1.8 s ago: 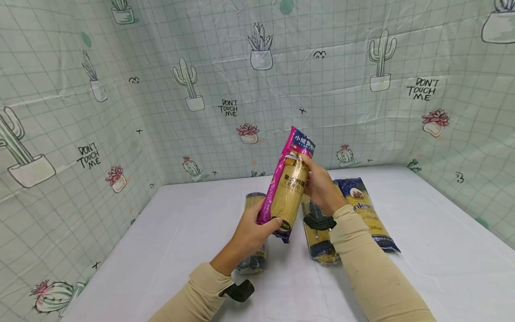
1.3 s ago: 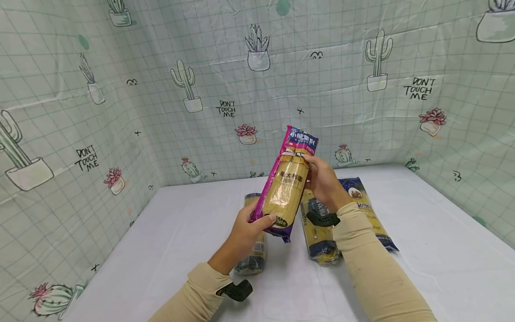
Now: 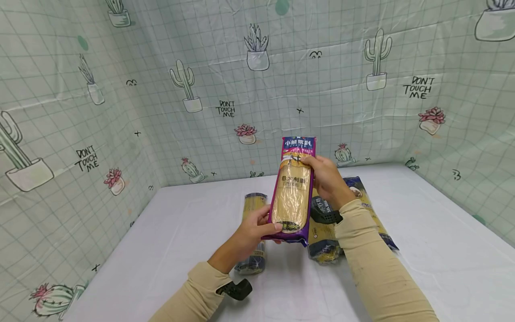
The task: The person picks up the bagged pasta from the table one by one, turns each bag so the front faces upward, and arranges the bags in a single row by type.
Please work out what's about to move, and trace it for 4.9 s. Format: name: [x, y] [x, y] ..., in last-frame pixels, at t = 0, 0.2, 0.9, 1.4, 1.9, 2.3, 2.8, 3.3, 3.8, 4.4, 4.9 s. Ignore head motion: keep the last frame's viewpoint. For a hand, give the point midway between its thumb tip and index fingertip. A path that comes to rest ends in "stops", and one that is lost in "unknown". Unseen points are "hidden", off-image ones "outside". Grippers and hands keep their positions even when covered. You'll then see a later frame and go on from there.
pink and purple spaghetti bag: [292, 191] [291, 192] [289, 192] [284, 195] [284, 197] [285, 198] [286, 200] [289, 202] [291, 200] [294, 205] [294, 209]
left hand: [285, 214] [285, 215] [284, 216] [281, 215] [282, 217] [283, 217] [284, 219] [285, 217] [287, 215] [291, 224] [291, 229]
right hand: [302, 157] [302, 158] [297, 163] [293, 170] [296, 177] [296, 180] [300, 182] [299, 183] [299, 183] [301, 188] [303, 191]

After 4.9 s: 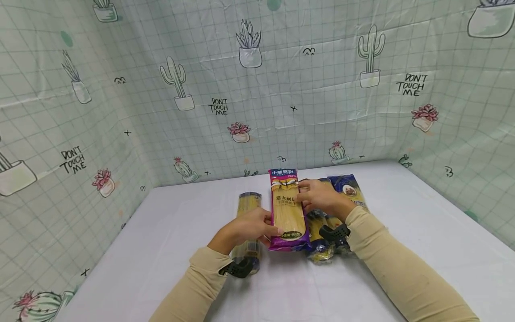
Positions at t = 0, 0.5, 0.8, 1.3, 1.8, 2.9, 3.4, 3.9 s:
pink and purple spaghetti bag: [288, 208] [287, 215] [288, 219] stops
left hand: [285, 229] [283, 235] [282, 236] [282, 240] [280, 231] [248, 206] [244, 207] [241, 212]
right hand: [297, 190] [296, 194] [295, 197] [292, 197] [297, 196] [277, 202] [260, 226] [256, 235]

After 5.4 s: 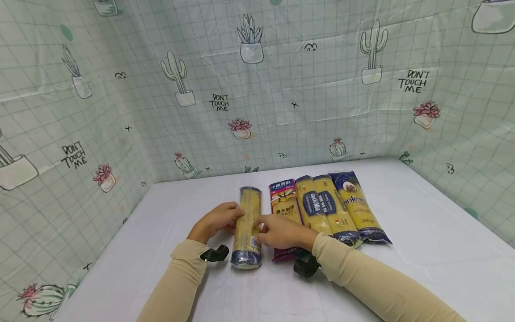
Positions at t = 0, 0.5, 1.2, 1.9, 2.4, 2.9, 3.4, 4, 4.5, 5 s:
yellow spaghetti bag with navy ends and label: [248, 226] [250, 225] [253, 216] [256, 208] [258, 202] [258, 195] [254, 196] [251, 199] [253, 197] [253, 202]
left hand: [245, 213] [247, 210] [250, 203] [249, 188] [248, 184] [249, 179] [248, 176] [250, 177] [244, 175] [249, 183]
right hand: [256, 231] [257, 222] [255, 214] [256, 215] [259, 205] [262, 196] [259, 200] [255, 209] [253, 203] [253, 208]

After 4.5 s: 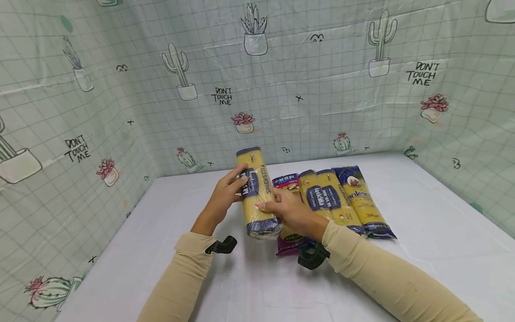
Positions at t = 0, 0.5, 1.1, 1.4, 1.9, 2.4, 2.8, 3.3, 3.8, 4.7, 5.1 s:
yellow spaghetti bag with navy ends and label: [257, 192] [257, 198] [253, 199] [253, 200] [254, 202] [251, 200] [253, 205] [256, 208] [259, 209] [262, 213] [263, 215]
left hand: [248, 170] [252, 178] [251, 180] [250, 182] [253, 186] [250, 185] [252, 189] [254, 193] [258, 194] stops
right hand: [257, 198] [257, 203] [260, 207] [259, 208] [257, 213] [256, 210] [257, 216] [258, 218] [260, 217] [264, 226] [265, 229]

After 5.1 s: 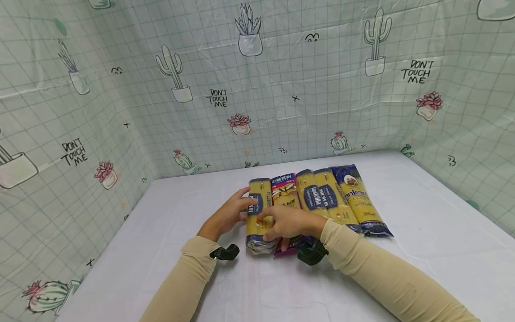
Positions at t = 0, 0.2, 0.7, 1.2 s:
right hand: [262, 229] [262, 232] [267, 221] [283, 196]

